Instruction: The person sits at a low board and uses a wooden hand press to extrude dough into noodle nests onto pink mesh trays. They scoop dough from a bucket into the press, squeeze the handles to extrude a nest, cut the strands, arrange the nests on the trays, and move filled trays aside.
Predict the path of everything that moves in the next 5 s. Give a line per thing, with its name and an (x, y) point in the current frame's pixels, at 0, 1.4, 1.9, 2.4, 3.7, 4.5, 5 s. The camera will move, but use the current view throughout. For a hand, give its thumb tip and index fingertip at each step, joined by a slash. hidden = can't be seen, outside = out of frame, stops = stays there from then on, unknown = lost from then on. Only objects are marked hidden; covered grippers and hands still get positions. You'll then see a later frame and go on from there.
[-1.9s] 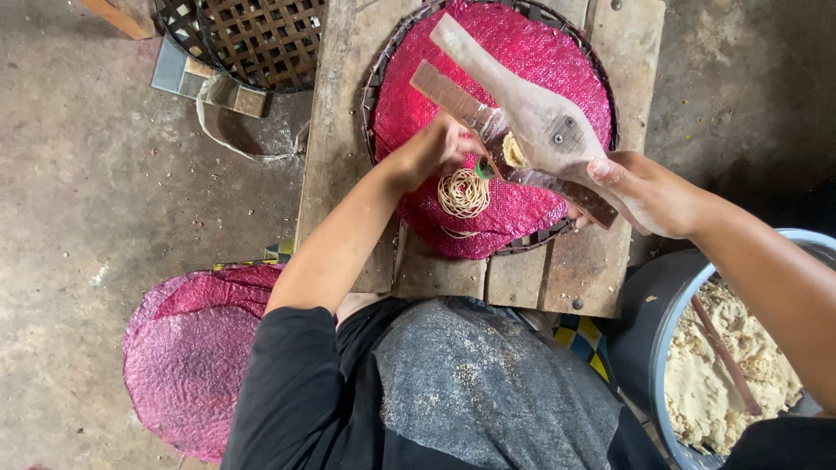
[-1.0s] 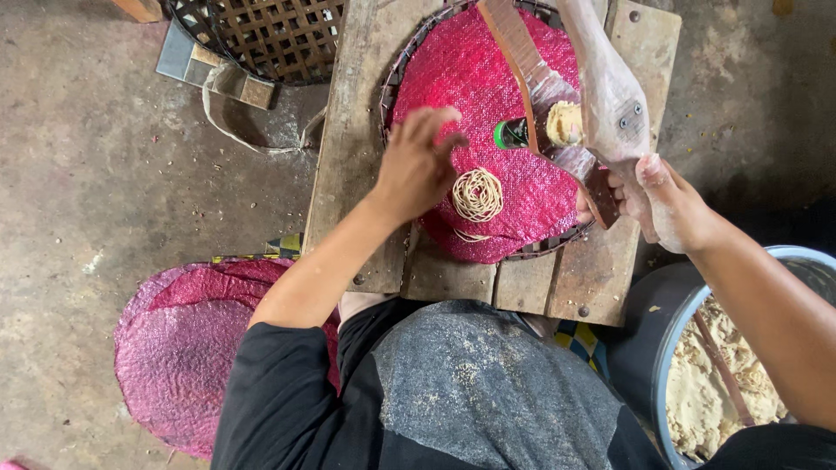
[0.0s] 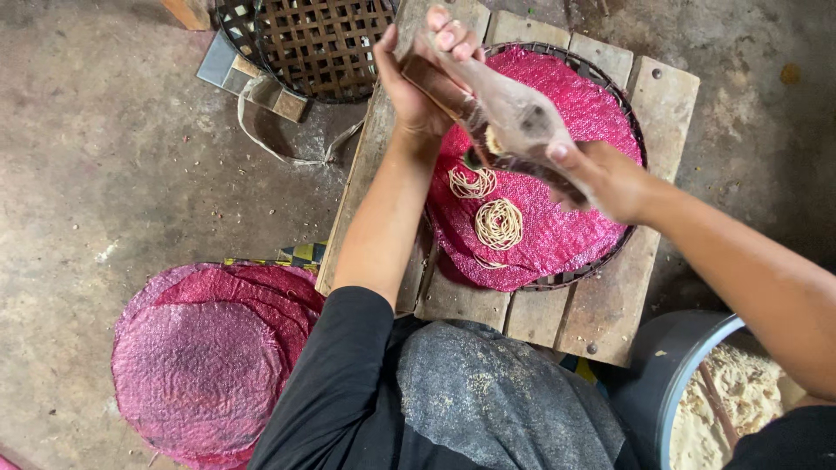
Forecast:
wooden noodle press: (513, 125) (649, 151) (590, 174) (514, 174) (525, 152) (523, 127) (517, 103)
round woven tray with pink mesh and noodle nests: (529, 166) (532, 168) (538, 182) stops
left hand: (387, 19)/(433, 31) (430, 102)/(425, 91) (449, 205)/(433, 159) (386, 83)/(424, 103) (459, 117)/(487, 136) (396, 23)/(441, 53) (400, 20)/(438, 39)
right hand: (557, 146)/(569, 202) (697, 217)/(614, 185) (639, 214)/(592, 220) (552, 190)/(569, 235) (563, 173)/(575, 198) (567, 135)/(569, 185) (550, 114)/(570, 154)

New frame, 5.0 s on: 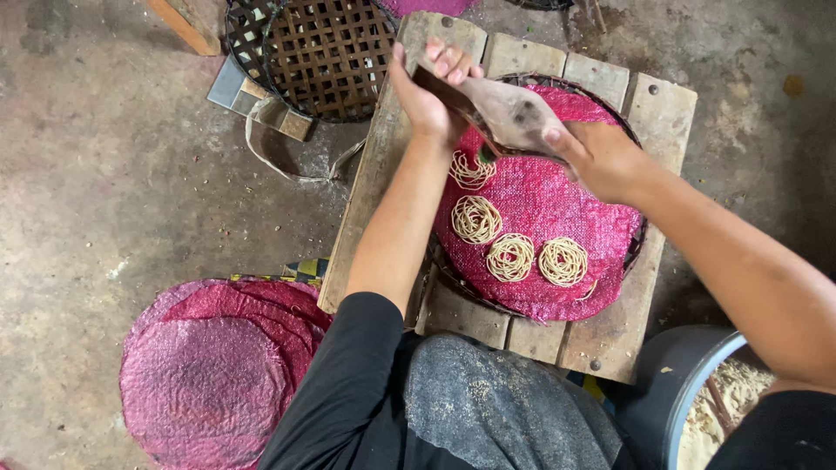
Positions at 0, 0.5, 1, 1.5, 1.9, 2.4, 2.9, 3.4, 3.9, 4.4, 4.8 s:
wooden noodle press: (509, 120) (513, 109) (518, 103) (620, 138) (732, 281) (714, 280) (495, 442) (538, 386) (597, 238) (724, 289) (709, 332)
round woven tray with pink mesh and noodle nests: (533, 197) (533, 197) (533, 197) (532, 198) (523, 199) (526, 221) (540, 255) stops
left hand: (395, 43)/(431, 61) (403, 31)/(438, 46) (448, 78)/(483, 105) (437, 119)/(435, 108) (426, 125)/(422, 125) (432, 289)/(431, 270) (517, 427)/(518, 406) (490, 312)/(498, 296) (570, 264)/(583, 260) (716, 315)/(740, 278) (692, 368)/(700, 353)
right hand: (542, 130)/(565, 169) (551, 124)/(571, 154) (551, 123)/(556, 147) (647, 183)/(597, 182) (730, 347)/(666, 303) (672, 348)/(644, 322) (558, 455)/(575, 398) (633, 437)/(631, 414) (805, 294)/outside (773, 364)/(795, 349) outside

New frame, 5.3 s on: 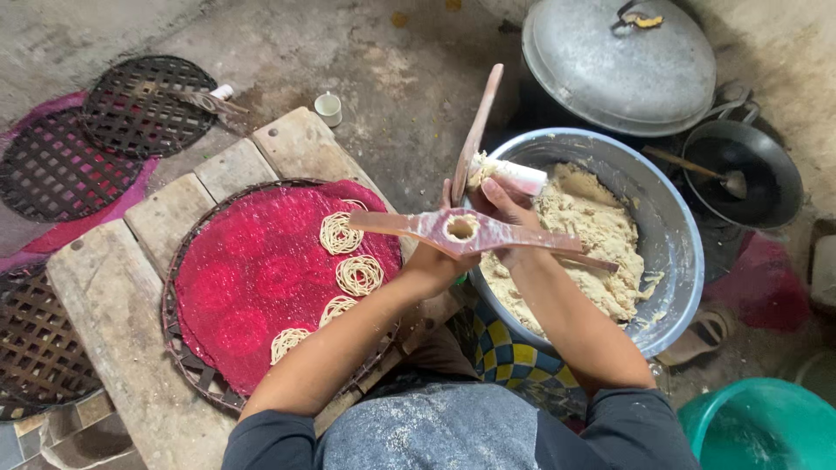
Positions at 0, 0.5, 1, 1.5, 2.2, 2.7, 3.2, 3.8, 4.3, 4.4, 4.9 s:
wooden noodle press: (464, 219) (413, 200) (424, 217) (404, 206) (494, 235) (489, 230) (495, 235) (509, 215) (505, 213) (497, 202) (504, 217)
wooden dough stick: (581, 258) (581, 258) (581, 258) (528, 254) (529, 265) (529, 272) (506, 294) (598, 259) (590, 235) (590, 225) (548, 242)
left hand: (480, 257)/(478, 240) (432, 236)/(434, 213) (441, 238)/(421, 192) (429, 239)/(426, 222) (511, 246)/(502, 214) (510, 245)/(502, 220) (510, 248)/(502, 222) (511, 227)/(509, 177) (505, 246)/(510, 218) (504, 237)/(507, 210) (512, 249)/(514, 197)
right hand: (489, 185)/(490, 177) (503, 179)/(484, 170) (468, 224)/(437, 227) (558, 259)/(556, 242) (522, 270)/(520, 267) (562, 288)/(542, 276) (541, 312)/(522, 298) (622, 277)/(604, 264) (628, 245)/(618, 237) (651, 249)/(650, 236) (595, 250)/(581, 237)

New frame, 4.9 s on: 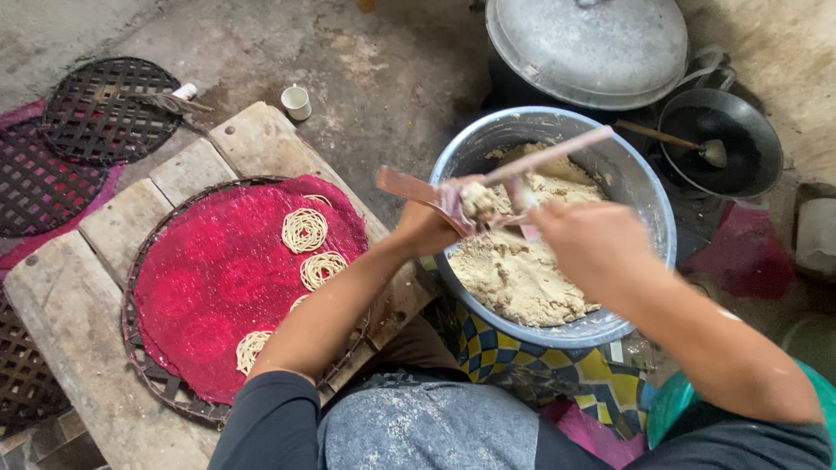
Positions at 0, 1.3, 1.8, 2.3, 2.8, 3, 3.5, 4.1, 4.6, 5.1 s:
wooden noodle press: (473, 198) (483, 135) (447, 225) (259, 367) (231, 234) (197, 271) (182, 277) (171, 251) (196, 238) (250, 254)
wooden dough stick: (512, 221) (523, 228) (465, 253) stops
left hand: (483, 231)/(481, 177) (481, 150)/(451, 84) (419, 283)/(440, 259) (292, 363)/(282, 339) (36, 377)/(10, 260) outside (33, 321)/(45, 307) (17, 299)/(29, 283) (135, 286)/(183, 262) (48, 291)/(93, 235)
right hand: (561, 226)/(547, 214) (527, 254)/(523, 254) (502, 187)/(484, 103) (262, 394)/(203, 379) (259, 205)/(283, 234) (262, 213)/(295, 235) (221, 251)/(294, 264) (216, 230)/(286, 237) (230, 227)/(263, 234) (313, 210)/(336, 241)

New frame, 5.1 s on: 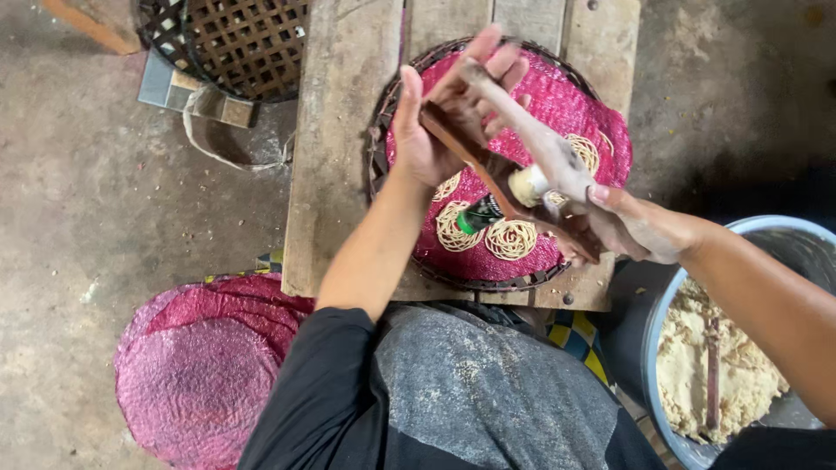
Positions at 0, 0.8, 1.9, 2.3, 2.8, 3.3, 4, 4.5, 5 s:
wooden noodle press: (536, 176) (536, 146) (615, 137) (666, 188) (683, 199) (678, 196) (477, 80) (463, 60) (471, 52)
left hand: (412, 70)/(479, 52) (426, 45)/(456, 66) (459, 157)/(478, 147) (470, 168)/(468, 166) (482, 162)/(489, 157) (473, 159)/(498, 139) outside/(377, 6) outside outside
right hand: (600, 182)/(570, 214) (576, 171)/(584, 213) (651, 187)/(608, 183) (696, 262)/(630, 217) (706, 274)/(638, 215) (698, 269)/(643, 211) (525, 100)/(537, 147) (502, 77)/(532, 119) (512, 70)/(541, 103)

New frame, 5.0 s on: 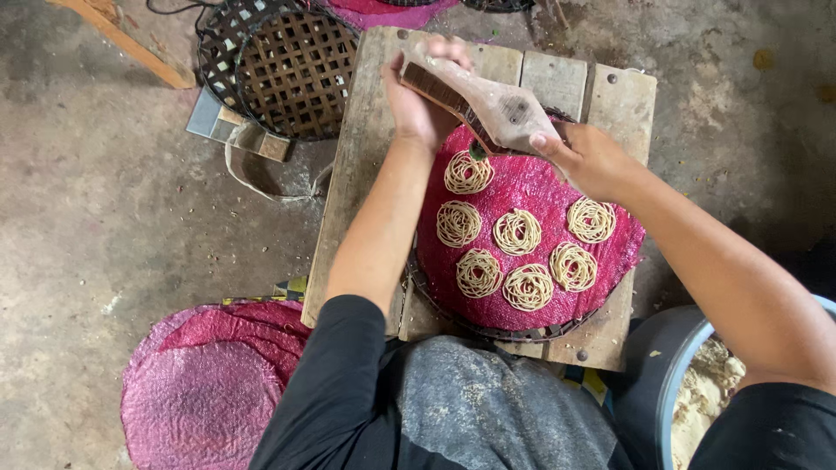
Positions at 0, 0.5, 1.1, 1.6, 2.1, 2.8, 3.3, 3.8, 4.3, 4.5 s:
wooden noodle press: (502, 117) (536, 102) (541, 154) (547, 150) (569, 137) (631, 143) (635, 189) (593, 455) (742, 469) (723, 377)
left hand: (400, 50)/(445, 61) (461, 122)/(462, 102) (444, 64)/(478, 97) (453, 70)/(482, 93) (501, 92)/(537, 122) (514, 157)/(531, 159) (585, 223)/(612, 173) (551, 425)/(611, 427) (671, 421)/(676, 432) (695, 411)/(697, 403)
right hand: (539, 136)/(564, 166) (565, 132)/(564, 140) (571, 173)/(584, 204) (582, 165)/(591, 189) (607, 161)/(611, 183) (668, 193)/(630, 186) (650, 269)/(664, 228) outside/(660, 465) outside outside

